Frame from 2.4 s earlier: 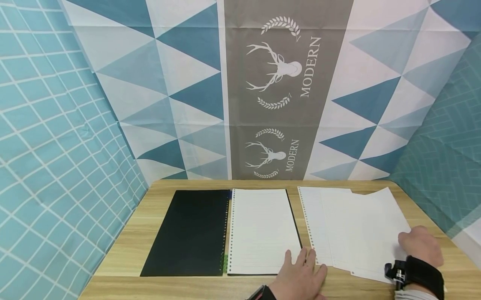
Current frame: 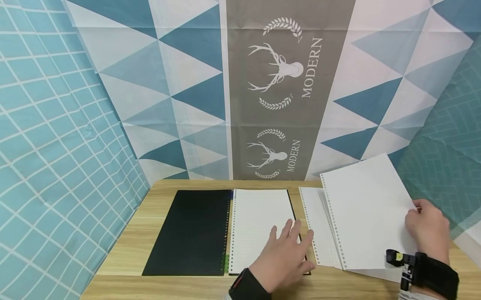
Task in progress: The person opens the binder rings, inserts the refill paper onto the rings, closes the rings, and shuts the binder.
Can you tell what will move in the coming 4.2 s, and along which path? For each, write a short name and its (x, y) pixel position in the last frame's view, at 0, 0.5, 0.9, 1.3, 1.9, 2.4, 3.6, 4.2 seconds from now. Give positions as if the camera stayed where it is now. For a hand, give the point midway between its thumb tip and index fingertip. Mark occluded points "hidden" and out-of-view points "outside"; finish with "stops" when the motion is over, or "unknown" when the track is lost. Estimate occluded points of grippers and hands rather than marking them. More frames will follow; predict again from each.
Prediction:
white hole-punched refill sheet: (371, 214) (369, 208) (367, 204) (365, 201) (355, 199) (349, 199) (337, 197) (332, 193)
left hand: (312, 250) (303, 240) (295, 231) (287, 224) (274, 214) (267, 210) (249, 202) (242, 199)
right hand: (418, 209) (419, 201) (418, 198) (415, 195) (402, 191) (395, 188) (381, 183) (374, 184)

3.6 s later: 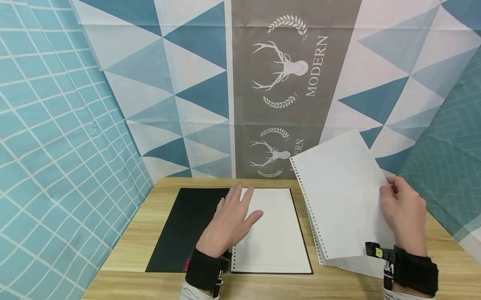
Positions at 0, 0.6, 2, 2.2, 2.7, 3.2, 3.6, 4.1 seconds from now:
white hole-punched refill sheet: (340, 197) (336, 192) (318, 186) (317, 188) (311, 185) (312, 193) (306, 199) (311, 210)
right hand: (386, 183) (379, 184) (357, 172) (352, 170) (338, 177) (326, 184) (323, 192) (330, 203)

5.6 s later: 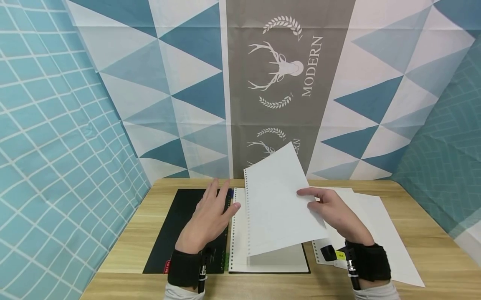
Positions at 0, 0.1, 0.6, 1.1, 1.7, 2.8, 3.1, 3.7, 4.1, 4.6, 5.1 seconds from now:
white hole-punched refill sheet: (277, 201) (276, 201) (270, 203) (264, 206) (260, 209) (260, 215) stops
right hand: (301, 200) (298, 200) (291, 202) (285, 205) (278, 208) (277, 213) (277, 215) (277, 216) (276, 216) (274, 219) (275, 219)

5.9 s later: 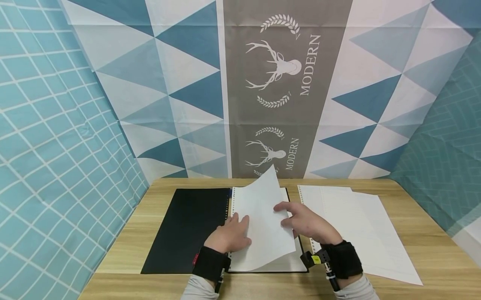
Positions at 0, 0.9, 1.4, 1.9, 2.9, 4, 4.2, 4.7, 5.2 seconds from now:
left hand: (245, 231) (226, 255) (226, 263) (225, 264) (225, 263) (223, 258) (223, 256) (232, 201) (230, 194)

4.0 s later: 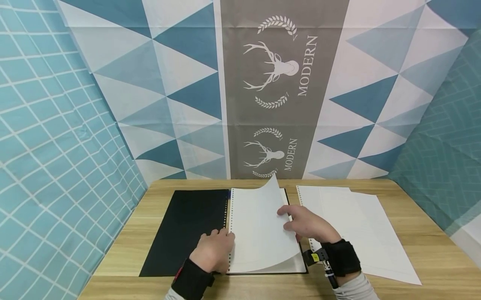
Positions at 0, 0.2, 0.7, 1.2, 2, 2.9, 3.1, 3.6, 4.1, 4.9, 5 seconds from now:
left hand: (222, 259) (222, 257) (230, 202) (229, 195) (228, 198) (231, 226) (232, 233) (230, 242) (229, 246) (225, 241) (225, 241)
right hand: (278, 224) (278, 225) (278, 225) (279, 225) (279, 225) (283, 228) (285, 232) (290, 241) (286, 243) (285, 239) (285, 237)

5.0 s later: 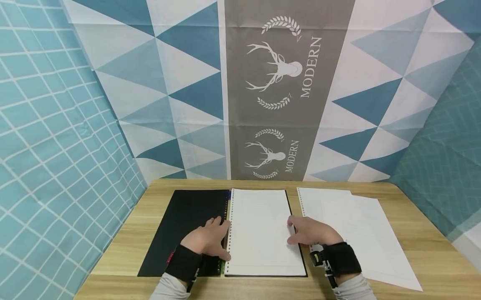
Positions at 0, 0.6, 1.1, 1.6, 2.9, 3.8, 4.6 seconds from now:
left hand: (225, 242) (225, 243) (226, 254) (227, 266) (228, 266) (223, 271) (222, 270)
right hand: (285, 239) (284, 238) (275, 240) (245, 262) (234, 267) stops

